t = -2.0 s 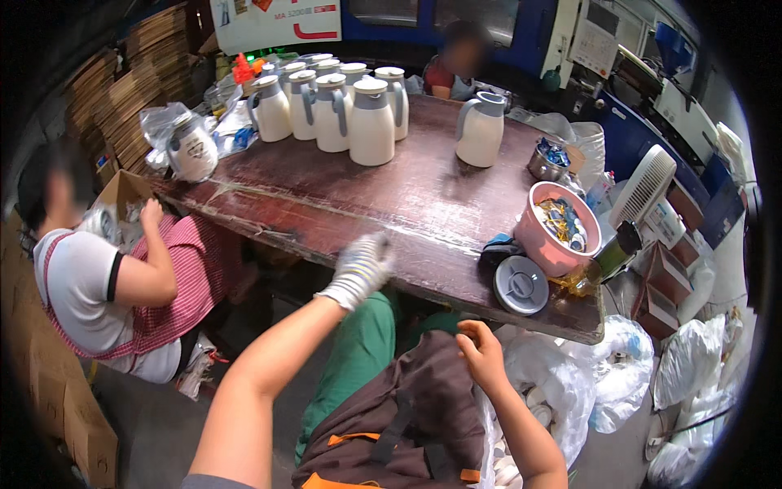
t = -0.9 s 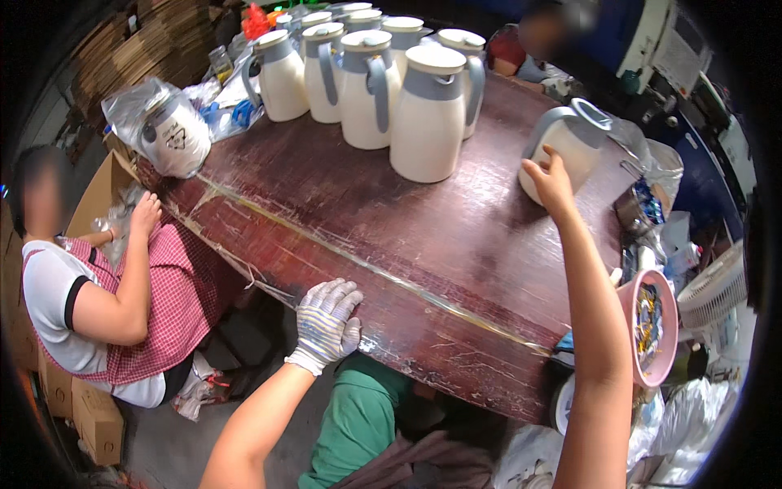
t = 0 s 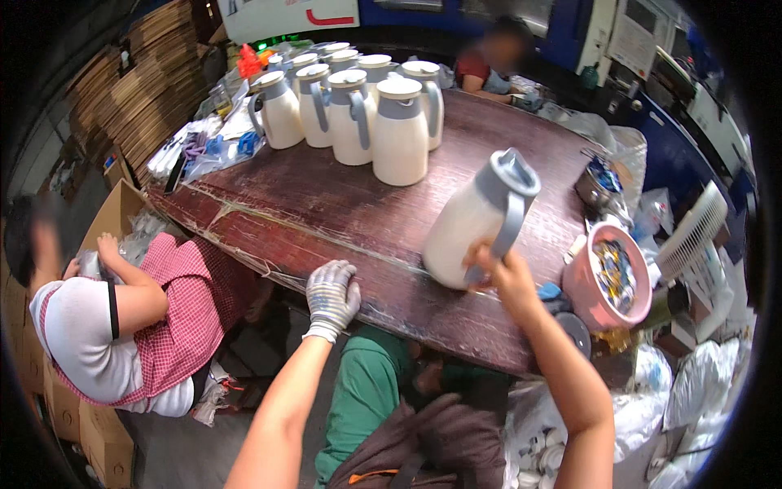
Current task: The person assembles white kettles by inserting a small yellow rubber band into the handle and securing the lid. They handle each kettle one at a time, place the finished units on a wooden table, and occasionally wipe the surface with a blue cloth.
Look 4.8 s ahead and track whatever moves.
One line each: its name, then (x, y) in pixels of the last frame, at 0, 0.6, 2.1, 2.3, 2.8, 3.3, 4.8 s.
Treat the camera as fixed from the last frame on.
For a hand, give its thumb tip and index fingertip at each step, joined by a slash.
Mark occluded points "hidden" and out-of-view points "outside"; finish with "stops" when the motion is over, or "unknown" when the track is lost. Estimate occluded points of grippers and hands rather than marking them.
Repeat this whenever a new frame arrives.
white kettle with grey handle: (480, 224) (557, 484) (496, 468) (458, 458) (434, 484) (488, 471) (527, 466)
white kettle lid: hidden hidden (518, 431) (517, 432) (462, 486) (502, 407) (472, 376)
left hand: (357, 288)/(355, 272) (426, 440)/(424, 423) (466, 475)/(467, 452) (473, 482)/(477, 457) (458, 415)/(463, 401) (458, 453)/(467, 423) (473, 449)/(475, 439)
right hand: (480, 252)/(473, 250) (498, 460)/(500, 454) (531, 417)/(537, 382) (494, 449)/(537, 388) outside/(447, 472) (485, 435)/(498, 391) (588, 314)/(584, 300)

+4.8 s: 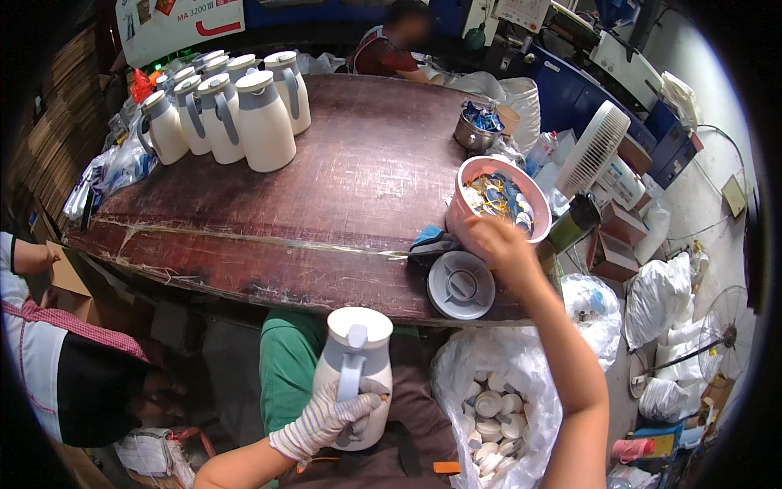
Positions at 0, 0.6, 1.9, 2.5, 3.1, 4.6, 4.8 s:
white kettle with grey handle: (354, 383) (368, 361) (345, 375) (345, 375) (337, 360) (188, 196) (170, 164)
white kettle lid: (359, 326) (374, 296) (328, 324) (328, 320) (318, 312) (163, 156) (150, 127)
round tag with yellow band: hidden (535, 197) (335, 358) (332, 366) (358, 367) hidden hidden
left hand: (383, 403)/(387, 393) (380, 367)/(382, 363) (327, 354)/(329, 351) (326, 360)/(328, 350) (363, 387)/(366, 371) (180, 211)/(168, 202) (185, 233)/(168, 226)
right hand: (477, 243)/(470, 232) (543, 198)/(544, 194) (425, 324)/(417, 319) (399, 413)/(377, 404) (355, 387)/(362, 367) (423, 277)/(423, 266) (437, 188)/(443, 164)

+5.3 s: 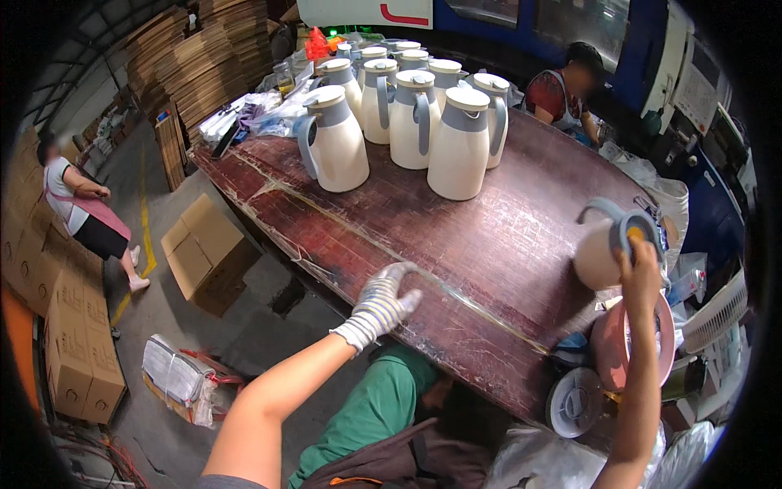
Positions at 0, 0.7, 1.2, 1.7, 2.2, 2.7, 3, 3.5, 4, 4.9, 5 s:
white kettle with grey handle: (611, 251) (441, 468) (460, 462) (456, 473) (435, 473) (442, 484) (429, 479) (434, 469) (420, 468) (454, 452) (456, 449)
white kettle lid: hidden hidden hidden (529, 477) (492, 486) (499, 477) (488, 466) (493, 466) (469, 483) (489, 399) (488, 393)
left hand: (418, 298)/(412, 270) (437, 456)/(446, 443) (454, 464)/(458, 451) (451, 488)/(460, 477) (425, 480)/(444, 465) (460, 484)/(479, 461) (427, 465)/(438, 449) (442, 451)/(456, 431) (439, 438)/(453, 418) (457, 456)/(460, 452) (461, 450)/(464, 445)
right hand: (624, 254)/(633, 239) outside outside/(532, 488) outside/(550, 466) outside/(496, 462) (476, 481)/(500, 454) (453, 487)/(478, 448) (468, 478)/(493, 443) outside/(456, 476) (638, 360)/(640, 352) (641, 363)/(641, 358)

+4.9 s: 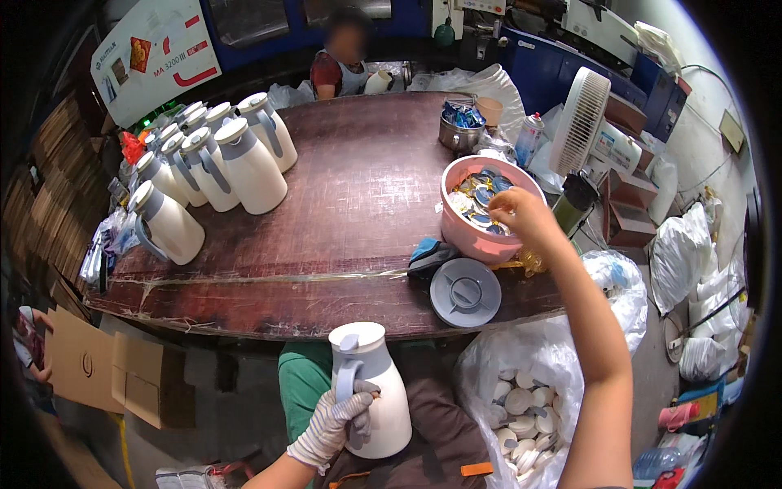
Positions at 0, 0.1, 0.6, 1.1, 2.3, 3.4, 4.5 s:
white kettle with grey handle: (370, 395) (371, 392) (371, 390) (362, 392) (359, 405) (348, 413) (349, 421)
white kettle lid: (357, 336) (354, 332) (354, 330) (352, 331) (361, 342) (340, 352) (343, 370)
round tag with yellow band: hidden hidden (518, 191) (373, 376) (406, 331) (367, 407) (387, 418)
left hand: (367, 395)/(376, 392) (368, 389)/(375, 385) (353, 379)/(372, 383) (344, 387)/(351, 378) (343, 396)/(344, 387) (324, 387)/(318, 376) (320, 408)/(313, 388)
right hand: (492, 221)/(491, 215) (511, 222)/(509, 218) (526, 194)/(524, 188) (378, 376)/(372, 375) (401, 350)/(402, 347) (374, 422)/(375, 417) (396, 432)/(396, 426)

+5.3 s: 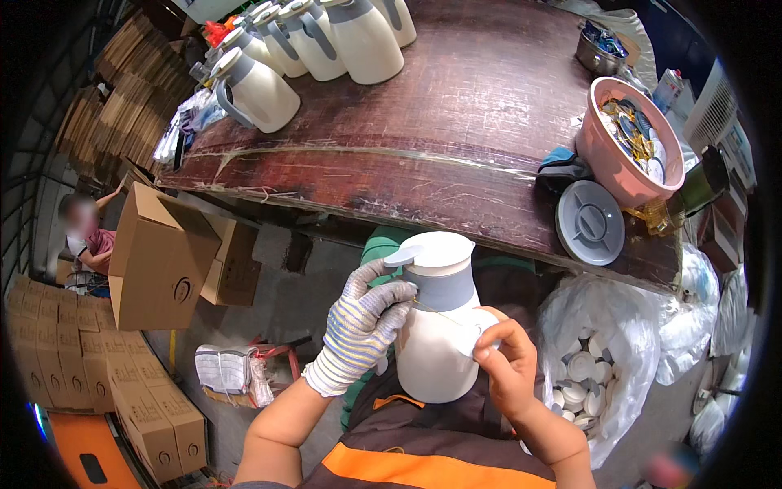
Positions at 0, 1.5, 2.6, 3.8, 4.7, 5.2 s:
white kettle with grey handle: (436, 324) (391, 238) (441, 316) (437, 317) (293, 151) (295, 87)
white kettle lid: (436, 251) (371, 161) (436, 236) (428, 238) (247, 109) (260, 50)
round tag with yellow band: (479, 333) (368, 252) (477, 288) (484, 288) hidden hidden
left hand: (405, 307)/(409, 288) (343, 291)/(332, 276) (409, 280)/(407, 265) (405, 256)/(396, 254) (240, 149)/(226, 145) (288, 167)/(272, 155)
right hand: (476, 357)/(479, 345) (494, 339)/(492, 328) (468, 290)/(465, 263) (480, 286)/(481, 263) (489, 315)/(485, 314) (481, 120)/(509, 108)

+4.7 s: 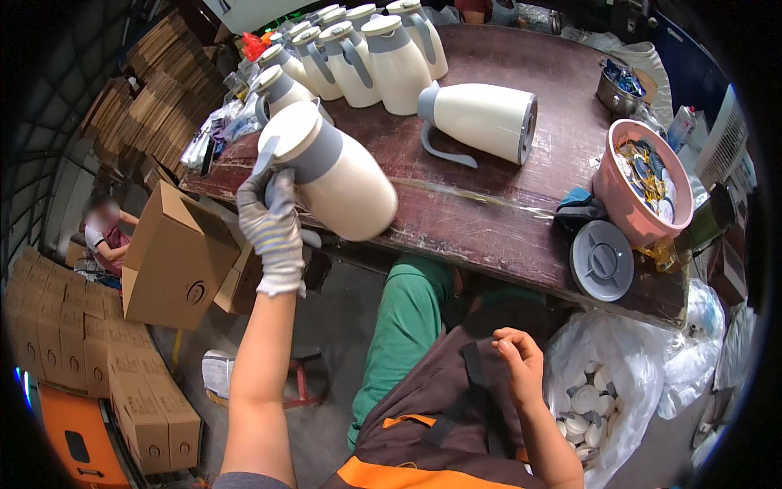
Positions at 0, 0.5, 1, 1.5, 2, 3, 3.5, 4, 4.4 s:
white kettle with grey handle: (332, 177) (333, 113) stops
white kettle with grey handle: (479, 122) (479, 122) (467, 189) (495, 348) (496, 362) (470, 375) (486, 372) (453, 386) (490, 361)
white kettle lid: (290, 131) (302, 72) stops
white kettle lid: hidden hidden hidden hidden hidden (521, 376) (542, 345) (507, 397) (530, 319)
left hand: (283, 169)/(267, 163) (322, 190)/(306, 177) (392, 210)/(399, 210) (461, 326)/(466, 301) (472, 358)/(477, 334) (469, 365)/(486, 342) (509, 360)/(508, 331) (488, 348)/(503, 327) (496, 398)/(503, 393)
right hand: (502, 344)/(499, 343) (508, 160)/(533, 148) (495, 250)/(516, 232) (565, 405)/(589, 386) (577, 395)/(595, 387) (500, 411)/(506, 355) (524, 360)/(541, 312) (479, 467)/(471, 411) (518, 335)/(519, 298)

